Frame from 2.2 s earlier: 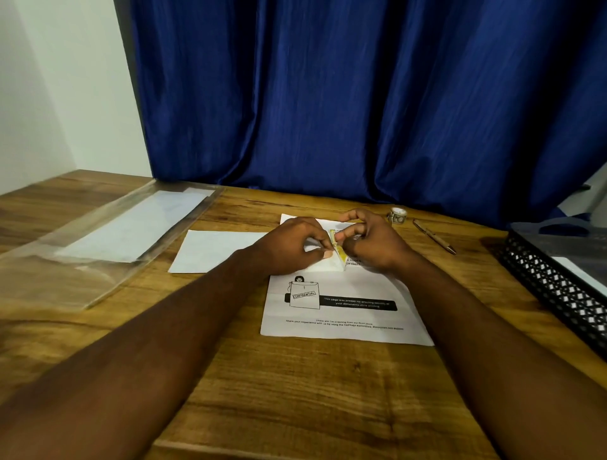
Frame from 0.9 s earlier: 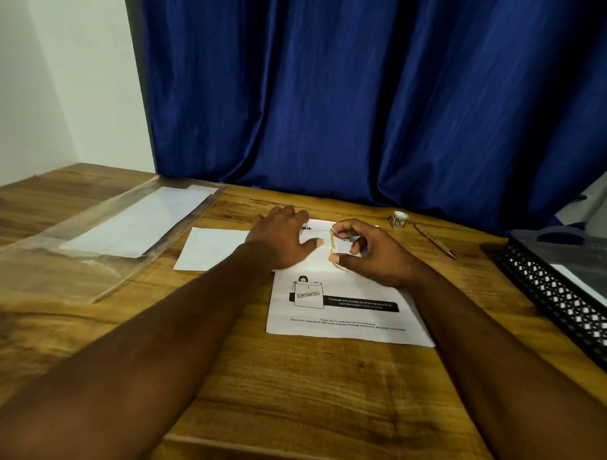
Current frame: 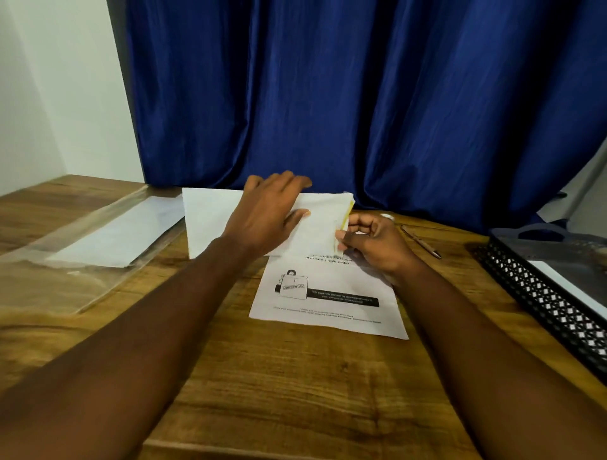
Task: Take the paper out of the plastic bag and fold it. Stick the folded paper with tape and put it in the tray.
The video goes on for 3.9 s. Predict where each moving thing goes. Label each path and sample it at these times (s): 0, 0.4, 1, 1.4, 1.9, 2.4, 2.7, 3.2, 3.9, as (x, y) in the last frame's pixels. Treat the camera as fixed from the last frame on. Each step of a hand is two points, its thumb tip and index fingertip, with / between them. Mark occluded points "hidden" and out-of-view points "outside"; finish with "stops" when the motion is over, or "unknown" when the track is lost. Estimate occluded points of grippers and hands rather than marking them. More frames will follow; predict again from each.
white envelope with yellow-edged flap: (266, 225) (286, 242) (293, 254) (283, 252) (284, 252) (285, 252) (285, 252) (269, 254) (269, 254)
small roll of stamps: (387, 217) (387, 217) (387, 217) (386, 219) (386, 221) (385, 217) (369, 205) (322, 220) (307, 215)
left hand: (307, 208)/(306, 182) (319, 247)/(326, 240) (338, 255)/(322, 252) (334, 260)/(326, 236) (335, 243)/(322, 243) (335, 240)/(321, 242) (323, 233)/(320, 223) (321, 242)/(322, 204) (313, 226)/(312, 207)
right hand: (336, 238)/(338, 231) (367, 244)/(351, 245) (368, 233)/(357, 237) (360, 248)/(365, 226) (381, 238)/(396, 219) (386, 231)/(387, 230) (363, 220)/(367, 210) (325, 236)/(319, 231) (317, 219)/(316, 197)

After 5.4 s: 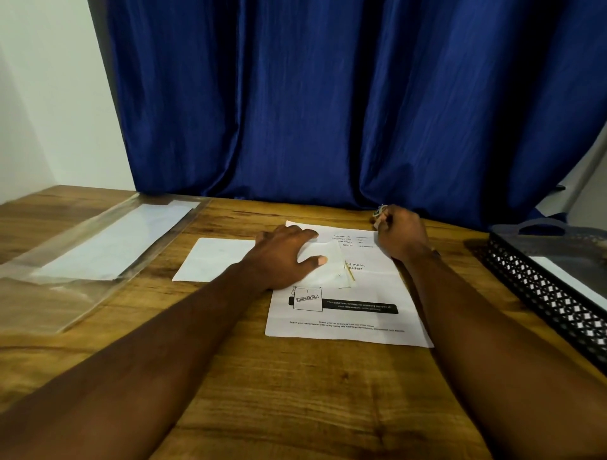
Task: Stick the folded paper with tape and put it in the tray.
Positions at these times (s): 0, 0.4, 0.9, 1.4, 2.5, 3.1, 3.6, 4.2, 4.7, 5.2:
white envelope with yellow-edged flap: (264, 261) (262, 259) (241, 260) (237, 257) (234, 256) (235, 252) (235, 252) (239, 233) (288, 209) (297, 223)
small brown postage stamp: hidden (365, 210) (332, 213) (296, 217) hidden (304, 217) (305, 217) (311, 210) (340, 204) (340, 248)
left hand: (324, 254)/(316, 230) (319, 250)/(317, 232) (292, 225)/(292, 230) (292, 213)/(290, 224) (291, 211)/(288, 225) (294, 209)/(294, 213) (297, 210)/(296, 214) (301, 209)/(296, 200) (273, 199)/(242, 198) (271, 217)/(251, 187)
right hand: (382, 225)/(380, 221) (373, 213)/(365, 213) (306, 222)/(303, 220) (305, 225)/(302, 221) (292, 238)/(296, 228) (300, 219)/(306, 225) (300, 224)/(300, 223) (307, 217)/(304, 216) (333, 211)/(331, 206) (339, 208)/(333, 214)

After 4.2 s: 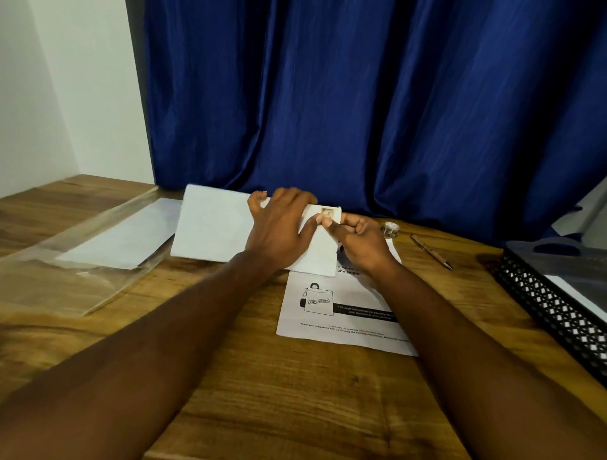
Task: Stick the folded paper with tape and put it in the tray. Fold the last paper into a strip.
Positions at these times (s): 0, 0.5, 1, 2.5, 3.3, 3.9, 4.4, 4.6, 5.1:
white envelope with yellow-edged flap: (256, 230) (305, 211) (313, 225) outside (603, 313) stops
printed paper sheet: (349, 292) (349, 292) (349, 292) (349, 292) (349, 292) (353, 276) (344, 273) (345, 274) (334, 267)
small brown postage stamp: (327, 213) (356, 209) (353, 253) outside hidden hidden hidden hidden hidden
left hand: (318, 212)/(313, 202) (291, 200)/(260, 197) (287, 217)/(270, 187) (536, 241)/(515, 261) (500, 247)/(487, 253) (334, 237)/(314, 220) (304, 233)/(299, 205) (299, 228)/(305, 223) (288, 224)/(299, 206)
right hand: (323, 220)/(320, 219) (349, 216)/(346, 210) (355, 213)/(348, 219) outside (551, 240)/(556, 240) (367, 251)/(377, 245) (358, 241)/(373, 227) (358, 242)/(374, 215) (360, 240)/(361, 214)

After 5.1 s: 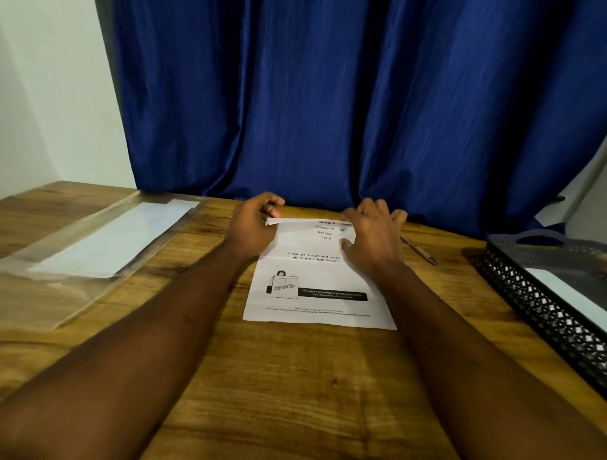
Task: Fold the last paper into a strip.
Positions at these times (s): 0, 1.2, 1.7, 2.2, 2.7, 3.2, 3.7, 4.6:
left hand: (271, 227)/(281, 208) (309, 247)/(297, 229) (306, 241)/(300, 230) (297, 236)/(306, 218) (293, 240)/(300, 236) (317, 249)/(301, 249) (311, 248)/(300, 228) (313, 252)/(305, 226)
right hand: (344, 240)/(344, 214) (345, 245)/(358, 233) (322, 255)/(338, 236) (340, 230)/(343, 222) (346, 237)/(332, 231) (335, 230)/(335, 251) (334, 246)/(348, 232) (343, 247)/(353, 216)

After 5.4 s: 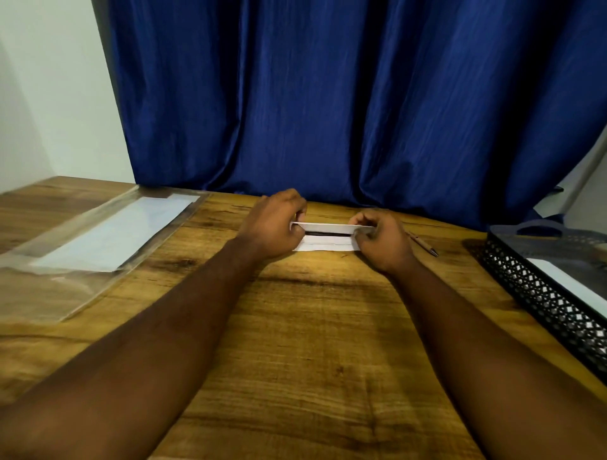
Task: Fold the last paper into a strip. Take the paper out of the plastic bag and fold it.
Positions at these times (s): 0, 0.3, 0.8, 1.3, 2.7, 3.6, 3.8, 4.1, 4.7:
printed paper sheet: (328, 236) (324, 242) (310, 241) (318, 241) (304, 258) stops
clear plastic bag: (82, 253) (82, 253) (82, 253) (82, 253) (161, 251) (174, 243) (178, 238) (177, 237) (169, 240)
plain white envelope: (118, 233) (118, 233) (118, 233) (118, 233) (118, 233) (141, 232) (146, 229) (148, 232) (111, 222)
left hand: (299, 228)/(302, 223) (311, 242)/(301, 242) (303, 238)/(303, 224) (305, 237)/(293, 221) (170, 272)/(173, 242) (161, 221)/(168, 215) (163, 217)/(172, 212) (170, 218)/(178, 214) (152, 247)/(158, 219)
right hand: (358, 235)/(349, 229) (346, 231)/(339, 244) (312, 241)/(313, 227) (335, 237)/(347, 225) (204, 244)/(201, 228) (201, 263)/(193, 243) (215, 248)/(213, 244) (204, 251)/(212, 251) (211, 198)/(204, 192)

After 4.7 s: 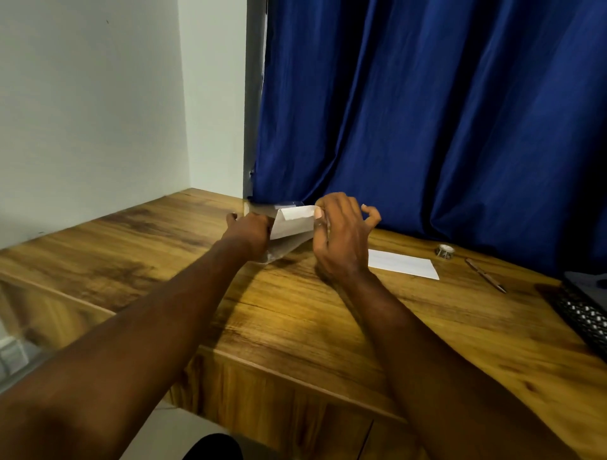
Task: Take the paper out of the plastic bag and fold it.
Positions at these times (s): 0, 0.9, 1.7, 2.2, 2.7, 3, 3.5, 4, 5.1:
clear plastic bag: (275, 242) (272, 248) (231, 248) stops
plain white envelope: (296, 219) (368, 215) (368, 246) (365, 246) (360, 244) (349, 243) (351, 240) (347, 245) (362, 243)
left hand: (266, 245)/(270, 225) (296, 222)/(268, 248) (298, 235)/(265, 221) (384, 247)/(373, 223) (384, 238)/(381, 225) (382, 235)/(376, 224) (396, 238)/(378, 219) (397, 279)/(398, 219) (397, 279)/(406, 219)
right hand: (323, 214)/(318, 209) (434, 217)/(433, 213) (403, 242)/(425, 243) (397, 252)/(418, 233) (396, 252)/(420, 232) (393, 246)/(411, 237) (416, 240)/(409, 236) (402, 250)/(396, 241) (406, 256)/(401, 249)

